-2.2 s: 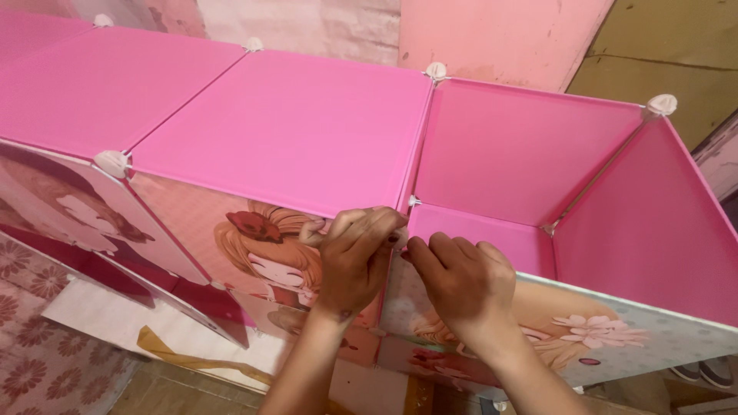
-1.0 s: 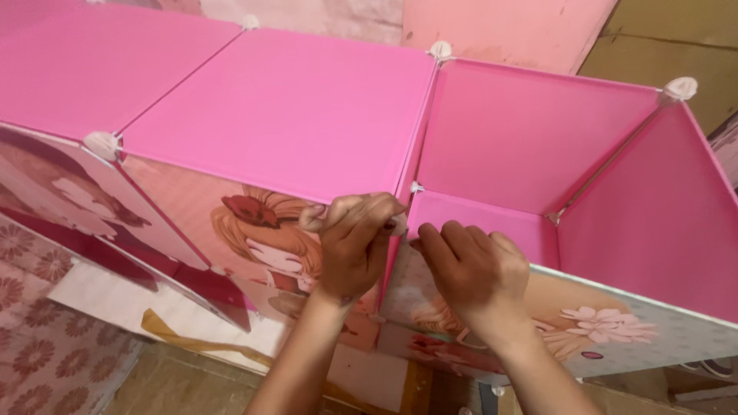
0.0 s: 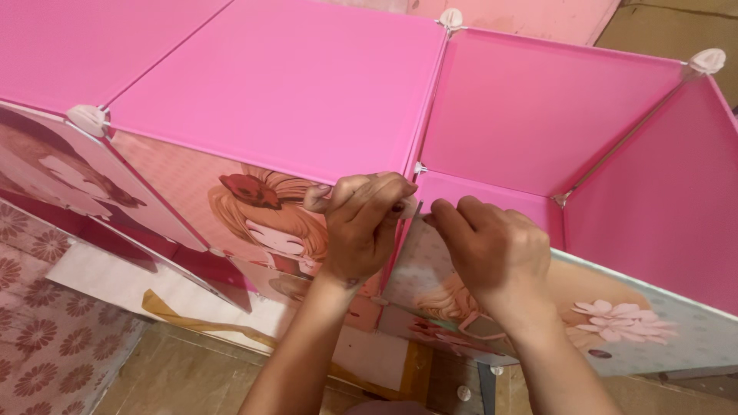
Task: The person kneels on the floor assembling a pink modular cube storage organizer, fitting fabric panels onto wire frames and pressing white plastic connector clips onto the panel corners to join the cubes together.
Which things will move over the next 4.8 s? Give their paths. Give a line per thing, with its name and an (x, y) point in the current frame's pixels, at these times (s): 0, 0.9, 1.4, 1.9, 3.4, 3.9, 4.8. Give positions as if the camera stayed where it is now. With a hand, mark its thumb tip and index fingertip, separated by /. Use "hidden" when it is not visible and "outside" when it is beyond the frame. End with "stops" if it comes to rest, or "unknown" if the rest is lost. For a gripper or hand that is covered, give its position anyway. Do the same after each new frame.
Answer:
mint-green door panel with cartoon girl print: (559, 311) (547, 302) (548, 329) (552, 306) (460, 333) (446, 332) (426, 334)
left hand: (401, 196)/(408, 183) (403, 196)/(410, 181) (402, 197)/(408, 181) (395, 192)/(401, 178) (411, 207)/(409, 175) (412, 205)/(413, 174) (401, 211)/(399, 176)
right hand: (429, 218)/(444, 211) (433, 218)/(447, 210) (453, 214)/(465, 209) (539, 201)/(561, 188) (395, 318)/(384, 299) (419, 337)/(401, 311) (430, 335)/(424, 314)

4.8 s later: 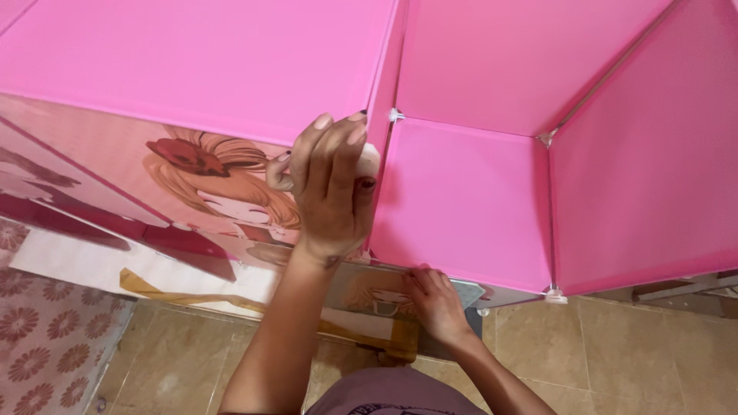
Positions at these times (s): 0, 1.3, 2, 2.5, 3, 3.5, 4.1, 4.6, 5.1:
mint-green door panel with cartoon girl print: (409, 294) (406, 301) (404, 303) (390, 304) (400, 307) (402, 305) (414, 308) (420, 302) (419, 299)
left hand: (367, 168)/(361, 127) (378, 292)/(376, 278) (394, 306)/(403, 288) (437, 312)/(467, 301) (437, 312)/(471, 299) (439, 311)/(469, 305) (422, 316)/(447, 299) (362, 280)/(365, 268) (361, 278)/(361, 266)
right hand: (414, 295)/(407, 274) (428, 303)/(425, 278) (483, 321)/(482, 310) (478, 315)/(471, 306) (482, 313)/(471, 314) (479, 323)/(470, 313) (460, 315)/(462, 299) (415, 306)/(404, 271) (414, 297)/(399, 266)

